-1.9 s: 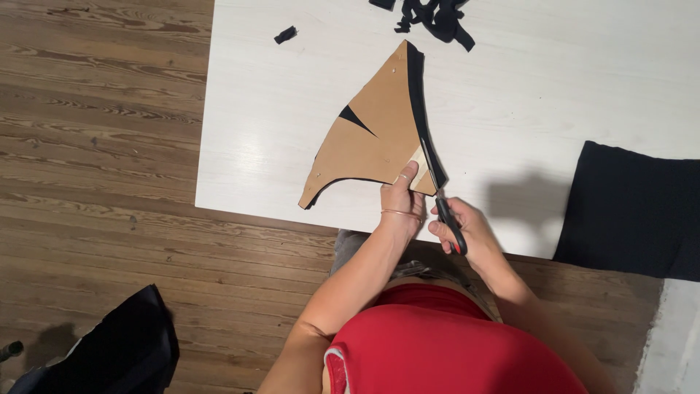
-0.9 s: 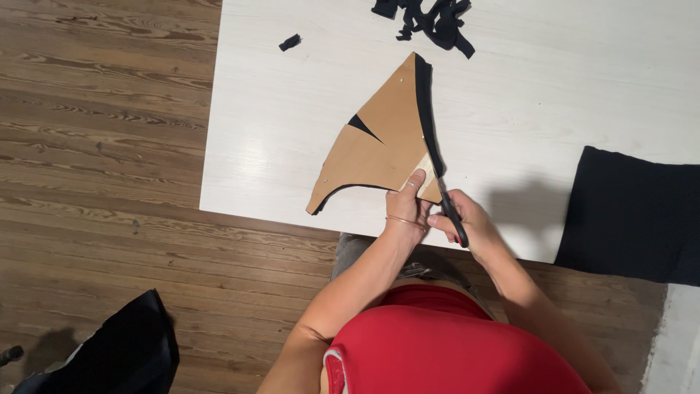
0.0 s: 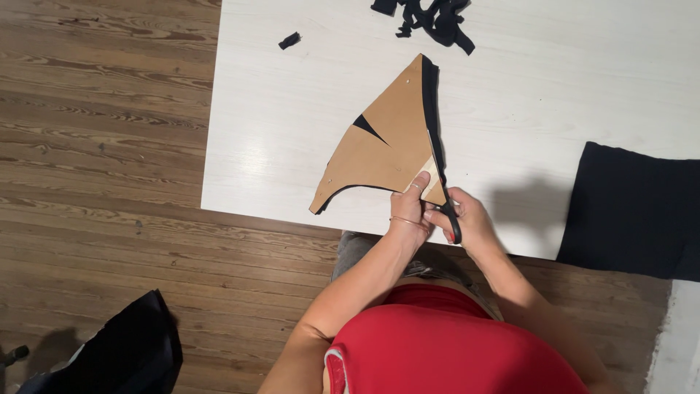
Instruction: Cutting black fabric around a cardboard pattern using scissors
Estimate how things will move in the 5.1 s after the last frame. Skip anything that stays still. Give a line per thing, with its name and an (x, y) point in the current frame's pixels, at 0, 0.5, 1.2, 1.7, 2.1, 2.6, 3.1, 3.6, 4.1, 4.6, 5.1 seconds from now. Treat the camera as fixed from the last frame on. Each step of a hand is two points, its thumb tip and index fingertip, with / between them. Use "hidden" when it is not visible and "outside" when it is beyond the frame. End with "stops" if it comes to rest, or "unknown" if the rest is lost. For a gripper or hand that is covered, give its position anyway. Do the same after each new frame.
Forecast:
cardboard pattern pinned to black fabric: (392, 144) (394, 150) (400, 156) (406, 154) (391, 158) (398, 149) (394, 148) (393, 143) (392, 143) (387, 141) (384, 138)
scissors with black and red handles: (446, 197) (448, 196) (452, 188) (458, 190) (452, 185) (460, 173) (455, 165) (452, 153) (449, 148) (444, 139) (440, 128)
left hand: (430, 173)/(427, 176) (434, 173)/(430, 179) (387, 126)/(389, 131) (424, 117)/(421, 96) (407, 111)/(407, 109) (409, 85)/(405, 84) (404, 78)/(399, 79) (401, 72)/(395, 76) (402, 72)/(394, 78) (394, 69)/(384, 75) (392, 64)/(383, 71)
right hand: (426, 214)/(435, 205) (425, 213)/(435, 197) (436, 213)/(444, 199) (445, 224)/(455, 192) (453, 242)/(449, 186) (453, 211)/(449, 172) (439, 200)/(446, 166) (434, 190)/(441, 152) (430, 187)/(440, 147) (423, 181)/(436, 140) (417, 168)/(437, 134)

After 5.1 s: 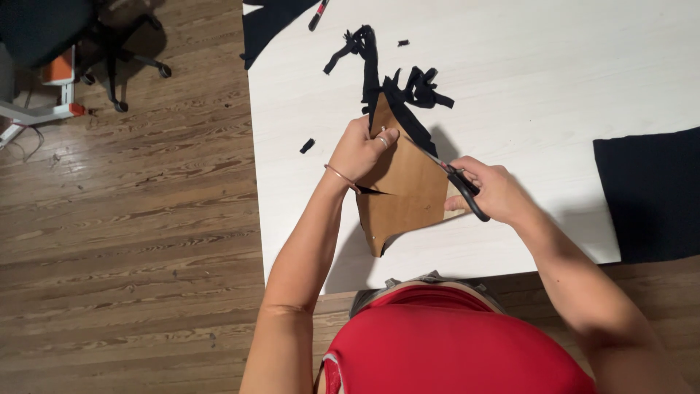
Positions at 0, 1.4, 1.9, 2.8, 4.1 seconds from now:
scissors with black and red handles: (450, 170) (436, 158) (433, 153) (430, 150) (429, 142)
left hand: (392, 134)/(386, 141) (394, 138)/(391, 141) (398, 142)/(395, 142) (375, 119)/(379, 117) (384, 117)/(387, 112)
right hand: (442, 209)/(449, 175) (428, 199)/(437, 161) (427, 199)/(438, 155) (422, 199)/(433, 150) (422, 187)/(432, 140)

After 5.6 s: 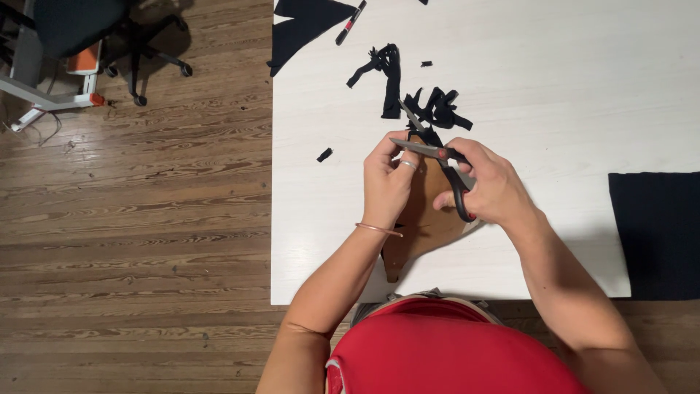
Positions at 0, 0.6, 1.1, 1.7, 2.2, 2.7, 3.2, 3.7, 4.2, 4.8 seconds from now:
cardboard pattern pinned to black fabric: (424, 217) (426, 202) (403, 228) (400, 241) (406, 238) (406, 233) (390, 220) (399, 223) (425, 227) (430, 233)
scissors with black and red handles: (443, 154) (496, 136) (497, 165) (497, 165) (497, 165) (497, 165) (502, 165) stops
trimmed strip of black fabric: hidden (431, 167) (431, 167) (431, 167) (424, 180) hidden hidden hidden hidden hidden
left hand: (413, 147)/(419, 144) (398, 131)/(402, 126) (362, 149)/(363, 156) (372, 174)/(370, 178) (321, 206)/(322, 196) (373, 299)/(365, 320) (540, 301)/(541, 283) (373, 213)/(369, 188) (407, 204)/(381, 193) (405, 188)/(393, 185)
right hand: (428, 208)/(446, 150) (486, 179)/(501, 132) (462, 159)/(380, 186) (440, 255)/(459, 253) (436, 202)/(421, 181) (435, 175)/(422, 161) (495, 174)/(506, 145) (448, 308)/(430, 294) (529, 183)/(525, 168) (519, 195)/(525, 157)

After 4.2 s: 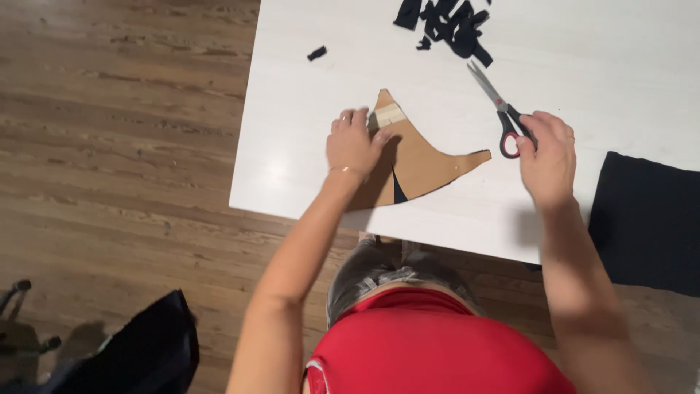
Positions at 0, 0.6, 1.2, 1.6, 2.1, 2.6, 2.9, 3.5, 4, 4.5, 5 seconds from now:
cardboard pattern pinned to black fabric: (402, 159) (405, 168) (402, 157) (401, 165) (404, 172) (404, 174) (406, 174) (405, 172) (405, 174) (403, 164) (372, 145)
scissors with black and red handles: (503, 108) (502, 111) (503, 107) (445, 139) (441, 144) (441, 146) (443, 148) (440, 143) (441, 147) (567, 93) (551, 96)
left hand: (390, 130)/(366, 112) (394, 114)/(382, 107) (399, 111)/(373, 109) (411, 124)/(401, 118) (414, 123)/(405, 118) (418, 123)/(406, 117) (417, 126)/(407, 121) (419, 131)/(408, 124) (421, 129)/(409, 123) (413, 120)/(402, 114) (353, 83)/(337, 46)
right hand: (521, 138)/(524, 120) (507, 149)/(528, 110) (517, 137)/(511, 113) (439, 180)/(448, 132) (440, 187)/(447, 140) (436, 187)/(445, 140) (438, 186)/(446, 141) (429, 188)/(442, 135) (432, 187)/(442, 137) (529, 122)/(544, 96) (524, 109)/(557, 88)

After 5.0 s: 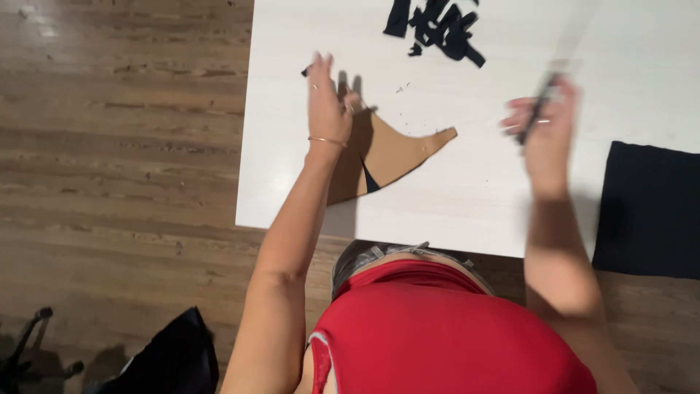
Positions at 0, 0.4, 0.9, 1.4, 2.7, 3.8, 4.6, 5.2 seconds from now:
cardboard pattern pinned to black fabric: (372, 151) (356, 150) (371, 153) (371, 153) (396, 205) (399, 205) stops
scissors with black and red handles: (548, 88) (565, 129) (490, 217) (433, 218) (439, 258) (438, 254) (431, 253) (426, 248)
left hand: (348, 91)/(329, 57) (451, 168)/(444, 128) (369, 172)/(366, 156) (330, 234)/(334, 227) (409, 236)/(408, 236) (408, 239)/(413, 242) (412, 243)/(415, 248) (411, 244)/(417, 252)
right hand: (521, 103)/(553, 79) (532, 160)/(554, 138) (501, 242)/(494, 221) (447, 242)/(438, 219) (451, 290)/(442, 268) (441, 285)/(439, 265) (434, 281)/(431, 267) (428, 274)/(430, 263)

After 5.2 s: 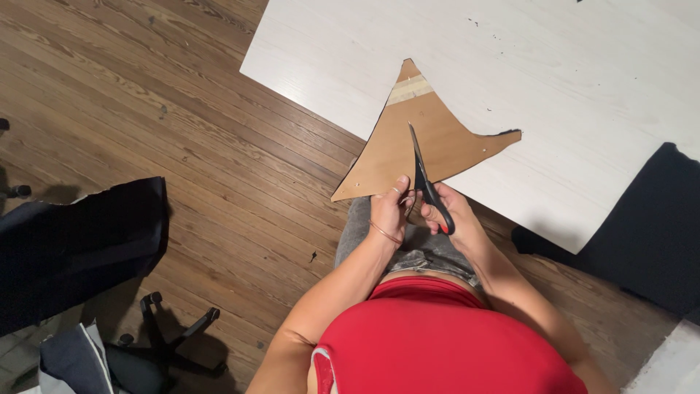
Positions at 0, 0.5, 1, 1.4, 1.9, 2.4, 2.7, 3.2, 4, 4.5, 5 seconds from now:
cardboard pattern pinned to black fabric: (416, 136) (417, 140) (418, 134) (425, 135) (427, 135) (429, 137) (434, 147) (438, 157) (444, 155) (439, 157) (436, 158)
scissors with black and red handles: (425, 181) (426, 178) (426, 176) (435, 220) (425, 214) (465, 260) (435, 250) (454, 244) (463, 231) (457, 226) (454, 227)
left hand: (408, 178)/(410, 188) (422, 181)/(421, 193) (401, 173)/(405, 181) (401, 175)/(403, 181) (404, 174)/(410, 189) (390, 173)/(386, 165) (389, 188)/(395, 179) (407, 201)/(412, 187) (423, 193)/(429, 181) (413, 198)/(420, 183) (411, 202)/(420, 182)
right hand: (418, 205)/(421, 199) (421, 195)/(420, 200) (420, 197)/(425, 201) (447, 250)/(421, 229) (414, 233)/(412, 217) (445, 285)/(449, 257) (437, 283)/(420, 254) (451, 275)/(442, 253) (456, 258)/(452, 247) (446, 255)/(446, 235) (438, 259)/(447, 236)

